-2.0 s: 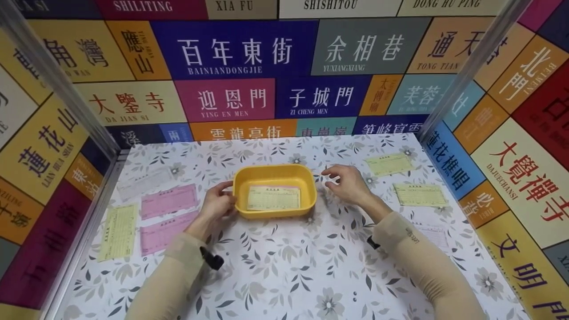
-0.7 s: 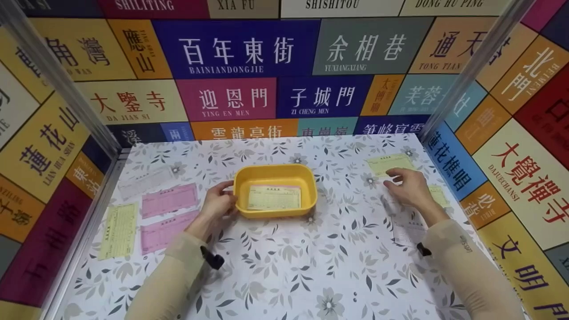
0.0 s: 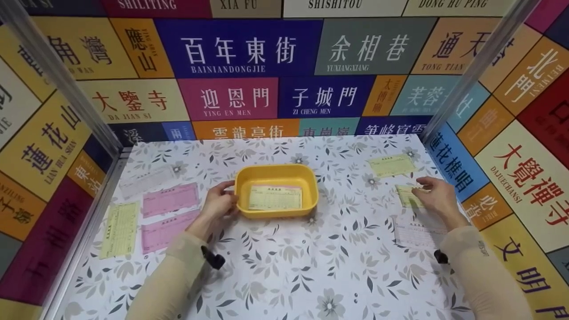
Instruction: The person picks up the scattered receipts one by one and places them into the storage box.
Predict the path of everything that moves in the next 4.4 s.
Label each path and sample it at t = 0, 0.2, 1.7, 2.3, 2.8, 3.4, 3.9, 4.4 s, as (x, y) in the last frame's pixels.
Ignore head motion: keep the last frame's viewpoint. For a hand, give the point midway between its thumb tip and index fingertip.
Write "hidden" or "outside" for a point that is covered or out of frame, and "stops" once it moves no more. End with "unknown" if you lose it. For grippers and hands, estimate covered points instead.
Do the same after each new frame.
yellow receipt: (411, 196) (411, 196) (417, 195) (418, 197) (418, 201) (410, 200) (396, 187) (382, 178)
right hand: (419, 181) (425, 182) (436, 189) (436, 188) (434, 189) (430, 190) (421, 178) (406, 166)

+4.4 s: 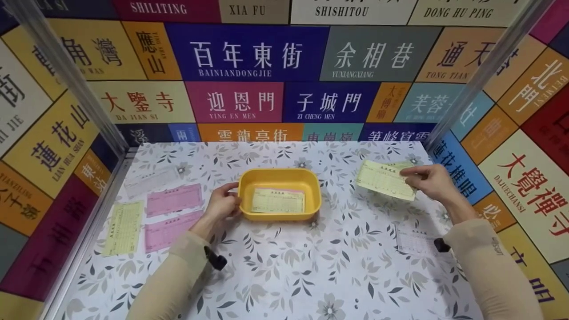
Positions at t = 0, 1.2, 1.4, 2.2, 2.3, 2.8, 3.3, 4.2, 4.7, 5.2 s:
yellow receipt: (386, 180) (316, 174) (308, 176) (281, 196) (279, 197) (277, 200) stops
right hand: (409, 173) (338, 165) (329, 167) (299, 184) (297, 185) (295, 187) (297, 184) (321, 178) (342, 180) (360, 183)

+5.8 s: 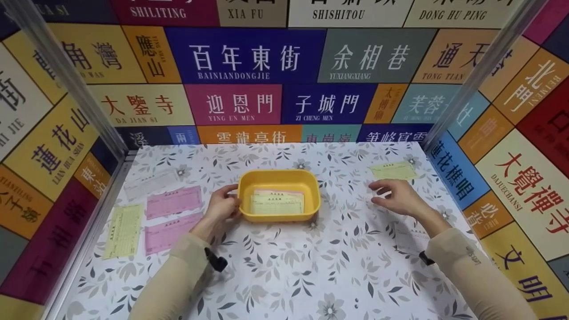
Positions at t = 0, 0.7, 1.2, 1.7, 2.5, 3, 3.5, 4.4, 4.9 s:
white receipt: (409, 240) (409, 240) (409, 240) (409, 240) (418, 237) (420, 239) (424, 241) (420, 241) (408, 229)
right hand: (376, 189) (405, 198) (425, 212) (441, 228) (441, 233) (443, 236) (443, 234) (442, 229) (436, 219)

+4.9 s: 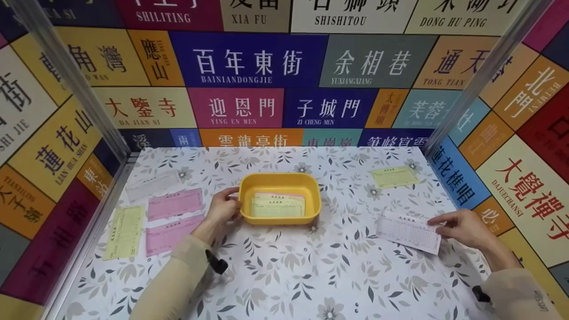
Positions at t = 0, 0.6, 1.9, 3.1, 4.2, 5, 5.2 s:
white receipt: (408, 232) (399, 218) (346, 194) (282, 200) stops
right hand: (437, 224) (429, 207) (376, 185) (307, 186) (306, 180) (329, 172) (335, 172)

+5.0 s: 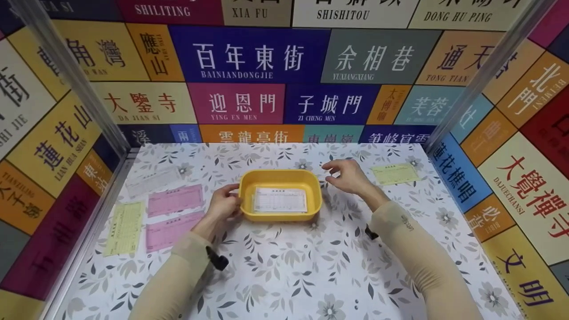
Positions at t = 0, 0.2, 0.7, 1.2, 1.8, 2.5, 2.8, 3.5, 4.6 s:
yellow receipt: (394, 174) (394, 174) (394, 174) (394, 174) (394, 174) (394, 174) (394, 174) (387, 157) (390, 162)
right hand: (329, 169) (336, 168) (352, 166) (371, 164) (396, 164) (416, 167) (418, 167) (411, 164) (411, 166)

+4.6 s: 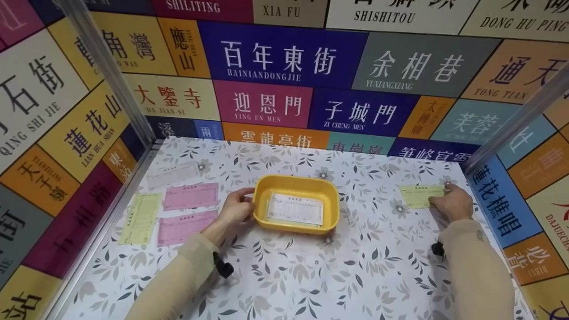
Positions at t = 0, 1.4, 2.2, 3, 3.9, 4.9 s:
yellow receipt: (421, 196) (417, 200) (417, 205) (418, 208) (370, 210) (298, 215)
right hand: (445, 188) (443, 191) (439, 196) (445, 189) (399, 175) (328, 188)

